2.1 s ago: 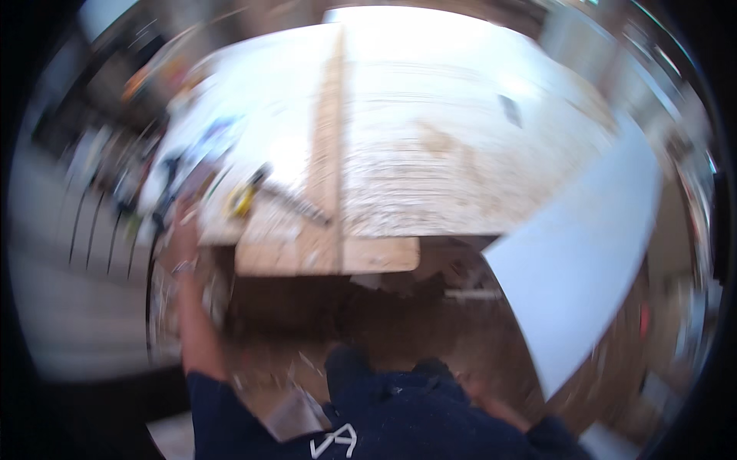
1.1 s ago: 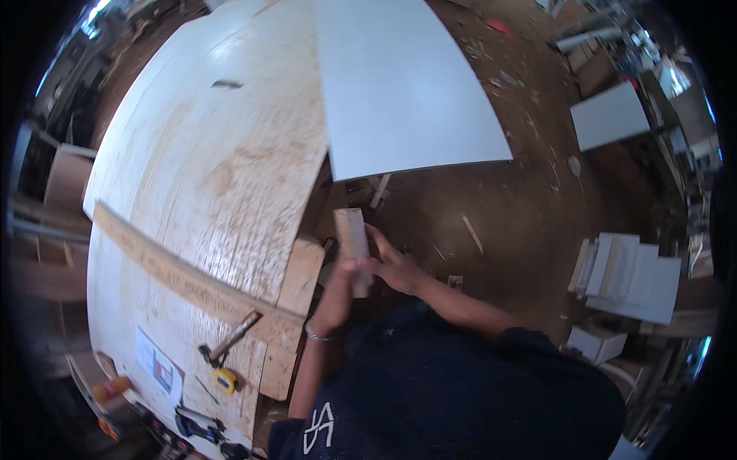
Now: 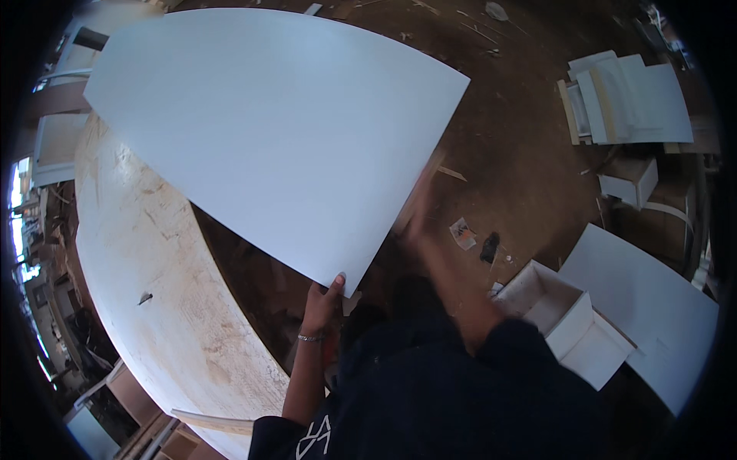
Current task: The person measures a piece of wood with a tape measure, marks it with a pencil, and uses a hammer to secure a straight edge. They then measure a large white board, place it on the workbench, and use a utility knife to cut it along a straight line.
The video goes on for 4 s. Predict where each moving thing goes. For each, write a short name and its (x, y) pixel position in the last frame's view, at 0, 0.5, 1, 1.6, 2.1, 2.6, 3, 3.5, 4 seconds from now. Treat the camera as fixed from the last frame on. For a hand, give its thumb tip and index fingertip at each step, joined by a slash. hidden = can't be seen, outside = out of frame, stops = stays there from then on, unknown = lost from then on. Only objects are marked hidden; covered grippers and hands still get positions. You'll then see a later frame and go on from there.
brown sanding block: (415, 201) (395, 231) (450, 111) (328, 264) (326, 458) (305, 442) (299, 439) hidden hidden
long white board: (288, 132) (278, 146) (277, 124) (210, 115) (249, 131) (223, 292) (212, 327) (203, 219) (145, 185)
left hand: (342, 277)/(338, 274) (339, 278)/(331, 272) (337, 278)/(330, 270) (385, 284)/(304, 253) (318, 444)/(332, 453) (307, 435)/(306, 450) (300, 433)/(302, 444) (327, 412)/(319, 424) (300, 285)/(283, 308)
right hand: (421, 174)/(412, 164) (408, 200)/(388, 192) (461, 80)/(438, 80) (349, 243)/(303, 210) (406, 65)/(420, 64) (373, 252)/(381, 245) (365, 318)/(376, 306) (239, 102)/(239, 100) (184, 134)/(183, 130)

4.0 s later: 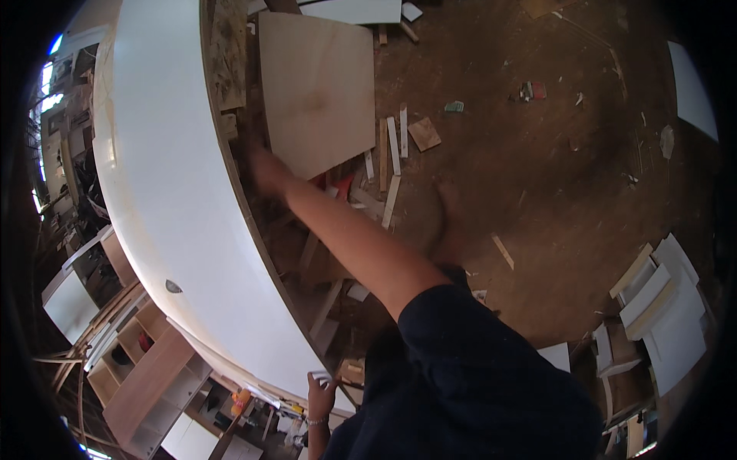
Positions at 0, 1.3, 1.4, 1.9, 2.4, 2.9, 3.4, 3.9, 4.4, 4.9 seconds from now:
long white board: (179, 195) (177, 230) (182, 226) (245, 327) (248, 334) (247, 327) (247, 320) (240, 307) (234, 302) (245, 300)
left hand: (339, 381)/(318, 374) (344, 368)/(344, 348) (347, 369)/(345, 348) (340, 382)/(353, 362) (332, 384)/(352, 367) (337, 381)/(358, 365) (333, 381)/(348, 364) (331, 373)/(348, 355) (329, 373)/(341, 352) (332, 375)/(354, 366)
right hand: (237, 163)/(235, 143) (221, 28)/(268, 17) (228, 31)/(278, 15) (272, 54)/(324, 53) (300, 90)/(346, 89) (313, 85)/(347, 85) (320, 61)/(346, 67) unknown

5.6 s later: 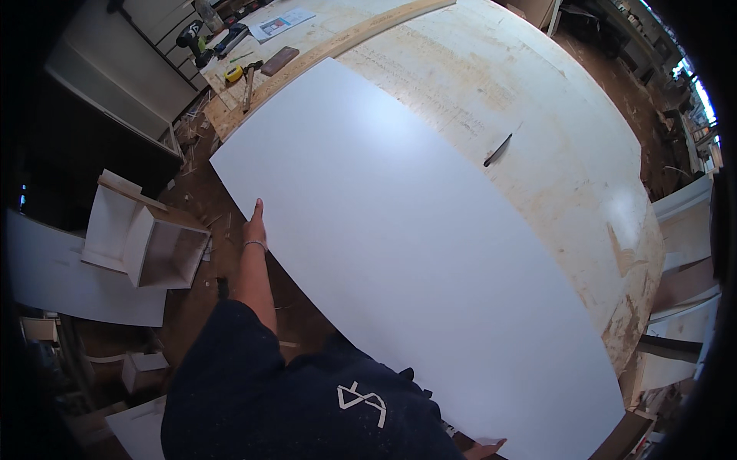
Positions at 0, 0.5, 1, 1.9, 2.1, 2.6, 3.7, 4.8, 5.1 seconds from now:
long white board: (420, 251) (424, 248) (423, 249) (434, 232) (438, 228) (448, 223) (455, 212) (445, 208) (442, 203)
left hand: (261, 198)/(263, 220) (263, 195)/(266, 211) (266, 188)/(272, 199) (279, 175)/(281, 189) (284, 172)/(282, 189) (292, 165)/(290, 184) (306, 155)/(300, 175) (300, 321)/(309, 325) (322, 245)/(344, 262)

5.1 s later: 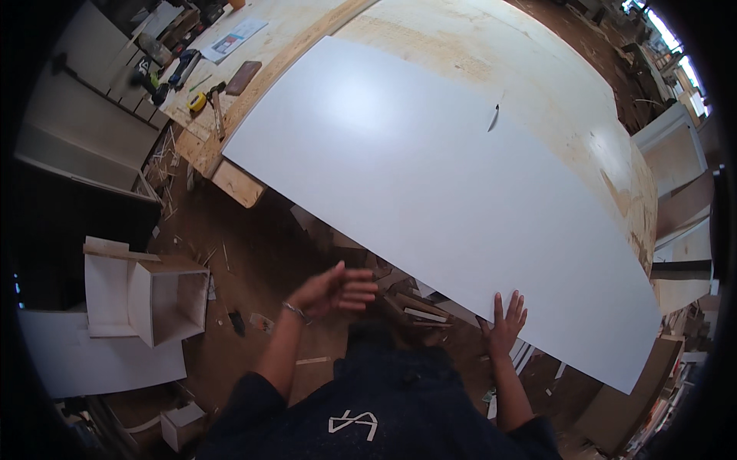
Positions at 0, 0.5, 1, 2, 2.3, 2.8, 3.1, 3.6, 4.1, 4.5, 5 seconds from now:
long white board: (449, 190) (464, 191) (476, 202) (485, 184) (491, 170) (485, 153) (478, 142) (481, 147) (496, 153) (501, 140) (506, 128)
left hand: (343, 262)/(368, 273) (360, 140)/(337, 116) unknown
right hand: (480, 320)/(499, 295) (483, 327)/(501, 300) (478, 325)/(500, 297) (494, 302)/(514, 273) (504, 283)/(524, 255) (509, 282)/(529, 250) (515, 284)/(532, 252) (504, 273)/(524, 243) (507, 263)/(527, 233) (513, 248)/(532, 219) (522, 230)/(539, 202)

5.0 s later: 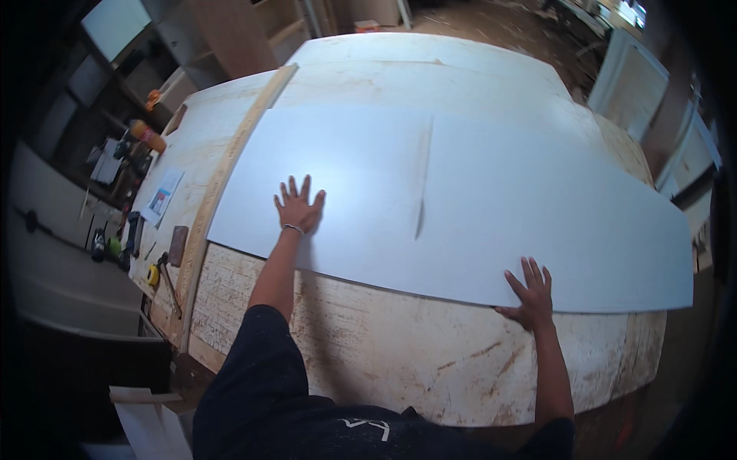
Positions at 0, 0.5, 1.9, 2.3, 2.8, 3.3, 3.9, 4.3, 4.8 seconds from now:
long white board: (443, 204) (427, 197) (439, 182) (461, 183) (540, 194) (553, 180) (564, 188) (553, 176) (553, 176)
square white panel: hidden hidden hidden hidden hidden (345, 147) (363, 118) (352, 116) (345, 120)
right hand: (498, 312)/(509, 274) (498, 305)/(508, 266) (500, 279)/(508, 240) (500, 273)/(508, 233) (502, 266)/(510, 228) (534, 258)/(540, 227) (545, 255)/(544, 230) (476, 155)/(483, 158) (424, 106)/(444, 115)

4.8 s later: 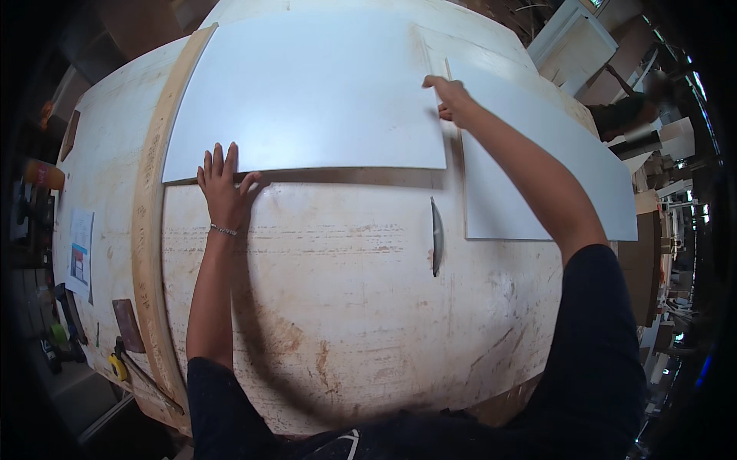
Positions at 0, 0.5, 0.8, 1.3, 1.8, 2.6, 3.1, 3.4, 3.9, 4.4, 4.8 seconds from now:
square white panel: (311, 98) (328, 19) (392, 53) (205, 400) (195, 422) (250, 449) (246, 454) outside outside outside hidden
left hand: (256, 172)/(232, 144) (202, 167)/(198, 121) (228, 321)/(191, 319) outside outside outside outside outside outside (307, 457)/(306, 458) (486, 437)/(478, 428)
right hand: (424, 84)/(437, 93) outside (716, 201)/(700, 153) unknown

